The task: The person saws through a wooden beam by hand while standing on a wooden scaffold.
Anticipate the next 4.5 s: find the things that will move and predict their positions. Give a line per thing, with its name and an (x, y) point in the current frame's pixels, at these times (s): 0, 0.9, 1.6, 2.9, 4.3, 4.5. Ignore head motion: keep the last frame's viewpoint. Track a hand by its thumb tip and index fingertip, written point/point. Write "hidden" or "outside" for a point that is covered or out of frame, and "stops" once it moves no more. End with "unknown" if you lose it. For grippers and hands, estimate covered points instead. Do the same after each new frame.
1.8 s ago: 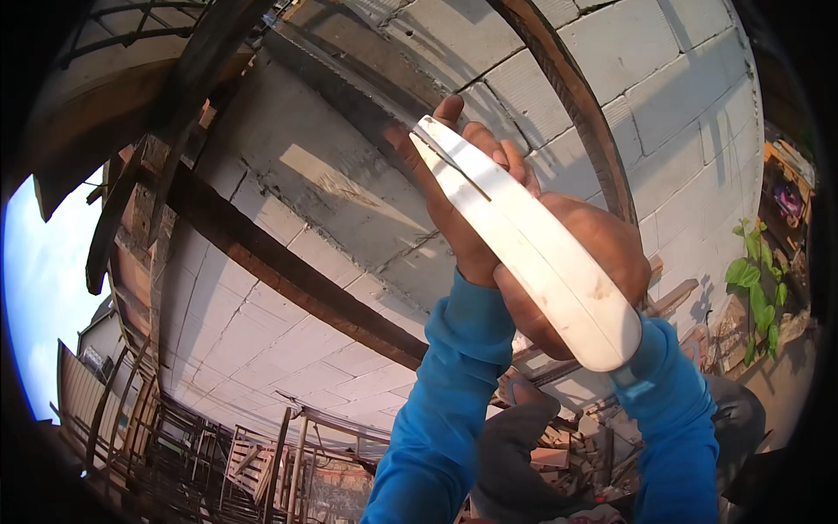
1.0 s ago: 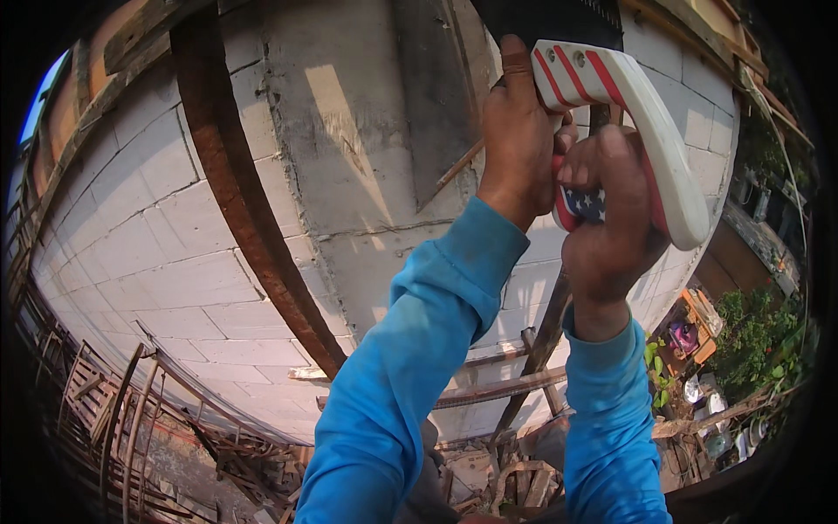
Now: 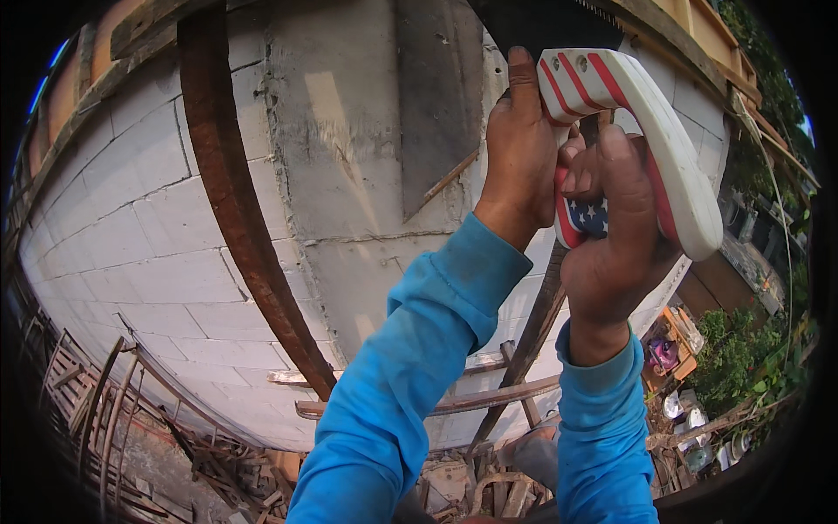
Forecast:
hand saw with stars-and-stripes handle: (570, 39) (722, 171) (688, 54) (618, 75) (605, 121) (570, 50)
left hand: (506, 54)/(574, 106) (677, 174)/(704, 211) (632, 86)/(689, 163) (575, 98)/(644, 178) (553, 129)/(596, 190) (520, 70)/(587, 130)
right hand: (606, 179)/(605, 169) (743, 358)/(766, 313) unknown

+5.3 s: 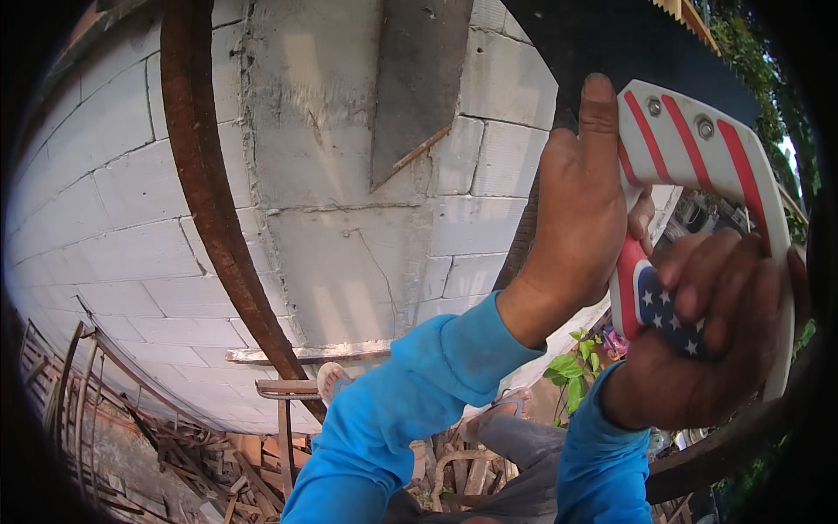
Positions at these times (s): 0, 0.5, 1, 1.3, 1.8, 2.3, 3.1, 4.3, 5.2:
hand saw with stars-and-stripes handle: (655, 72) (658, 70) (606, 160) (617, 185) (614, 177) (545, 161) (576, 247) (545, 287) (513, 317)
left hand: (590, 78)/(651, 155) (593, 81)/(657, 181) (518, 8)/(613, 47) (511, 29)/(586, 82) (518, 41)/(555, 82) (511, 192)/(523, 215) (574, 279)/(578, 261) (542, 297)/(530, 265) (474, 232)/(485, 221)
right hand: (775, 288)/(772, 248) (723, 332)/(737, 300) (709, 156)/(689, 118) (721, 200)/(702, 189) (716, 120)/(687, 113) (540, 371)/(599, 333) (582, 412)/(609, 393) (522, 409)/(538, 385) (534, 411)/(532, 393)

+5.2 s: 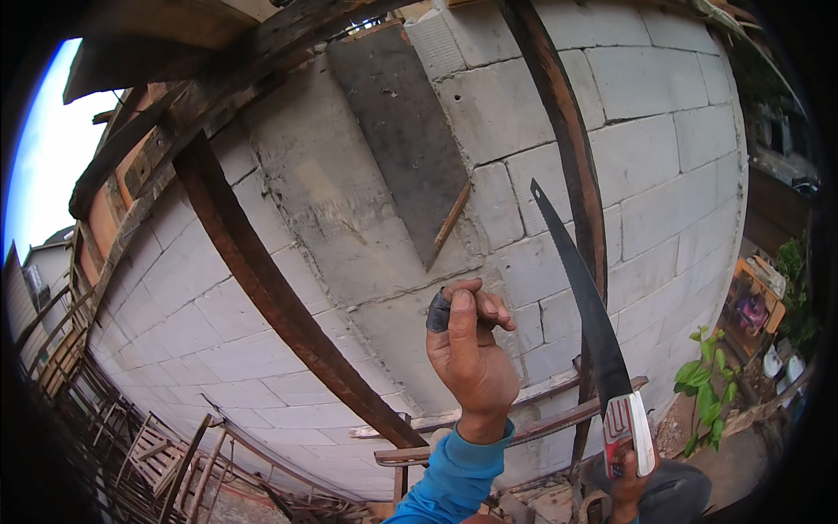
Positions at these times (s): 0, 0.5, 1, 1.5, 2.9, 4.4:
hand saw with stars-and-stripes handle: (602, 351) (594, 363) (590, 363) (585, 372) (553, 383) (528, 432)
left hand: (455, 300)/(475, 283) (310, 384)/(318, 354) (280, 399)/(292, 365) (257, 409)/(264, 376) (379, 323)/(405, 303) (334, 301)/(355, 276)
right hand: (629, 454)/(632, 432) (624, 452)/(623, 428) (627, 450)/(627, 435) (624, 450)/(622, 443) (604, 486)/(592, 466) (547, 500)/(548, 491)

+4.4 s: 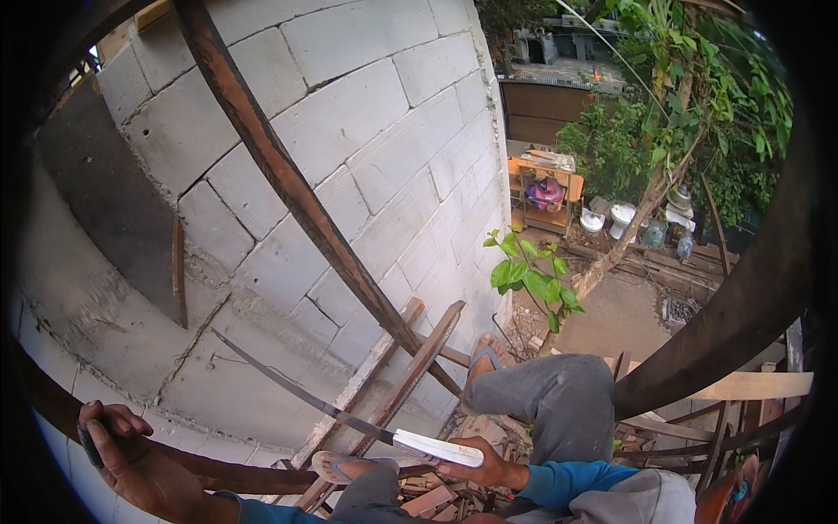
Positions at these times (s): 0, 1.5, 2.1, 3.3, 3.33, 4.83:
hand saw with stars-and-stripes handle: (367, 428) (359, 364) (417, 378) (427, 353) (427, 355) (250, 203)
left hand: (93, 431)/(94, 394) outside outside outside outside (340, 449)/(343, 453)
right hand: (442, 471)/(436, 462) (476, 368)/(478, 316) (466, 335)/(465, 305) (469, 446)/(477, 432) (468, 443)/(477, 429) (452, 374)/(482, 346)

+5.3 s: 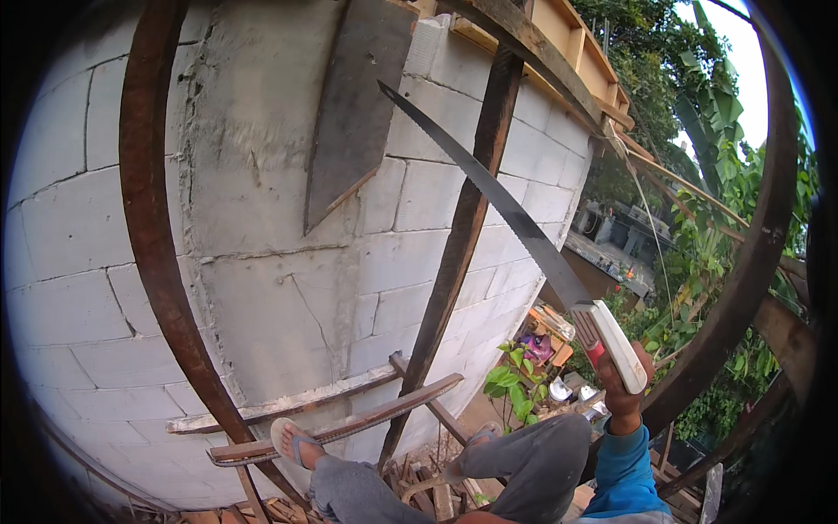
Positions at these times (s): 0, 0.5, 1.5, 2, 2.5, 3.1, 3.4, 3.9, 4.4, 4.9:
hand saw with stars-and-stripes handle: (550, 262) (536, 266) (574, 315) (549, 313) (529, 332) (538, 300) (564, 289) (593, 230) (582, 171) (593, 171)
left hand: (289, 425)/(286, 430) (285, 430)/(281, 436) (295, 443)/(291, 447) (304, 454)/(299, 458) (301, 470)/(297, 474) (303, 481)/(305, 484) (539, 325)/(509, 289) (553, 200)/(556, 198) (526, 210)/(540, 201) (587, 322)/(562, 262)
right hand: (596, 365)/(607, 352) (625, 307)/(623, 292) (607, 301)/(603, 300) (596, 312)/(597, 301) (558, 331)/(551, 305) (592, 390)/(606, 378) (601, 398)/(615, 395) (647, 431)/(668, 345) (673, 312)/(644, 332) (688, 309)/(654, 328)

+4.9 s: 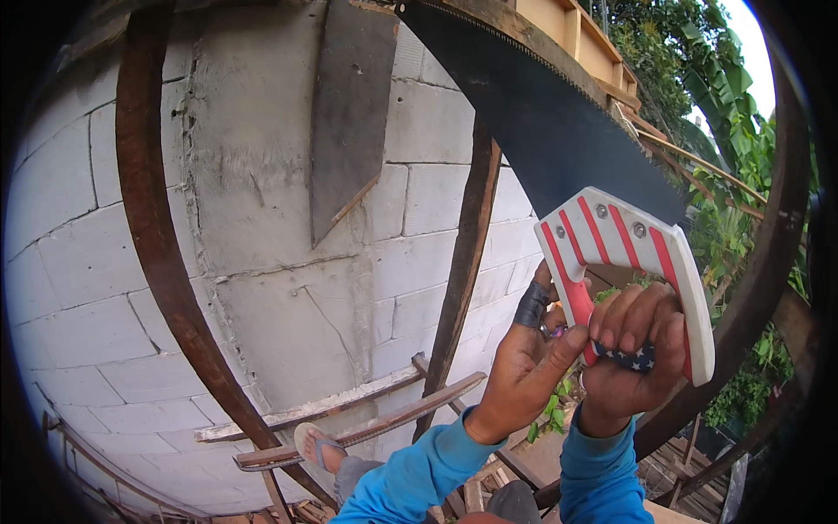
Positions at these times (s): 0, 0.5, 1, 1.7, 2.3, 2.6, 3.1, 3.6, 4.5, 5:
hand saw with stars-and-stripes handle: (576, 164) (506, 84) (515, 83) (486, 80) (537, 114) (585, 159) (556, 92) (515, 66) (589, 122) (541, 69)
left hand: (580, 330)/(555, 263) (495, 383)/(488, 374) (472, 370)/(467, 371) (467, 373)/(461, 372) (479, 379)/(472, 375) (478, 376)/(470, 373) (476, 378)/(467, 376) stops
right hand: (688, 318)/(650, 338) (615, 202)/(593, 236) (626, 198)/(592, 220) (566, 198)/(543, 213) (641, 263)/(609, 258) (679, 312)/(638, 313) (682, 247)/(644, 262) (614, 177)/(594, 197) (702, 262)/(662, 260) (687, 188)/(656, 208)

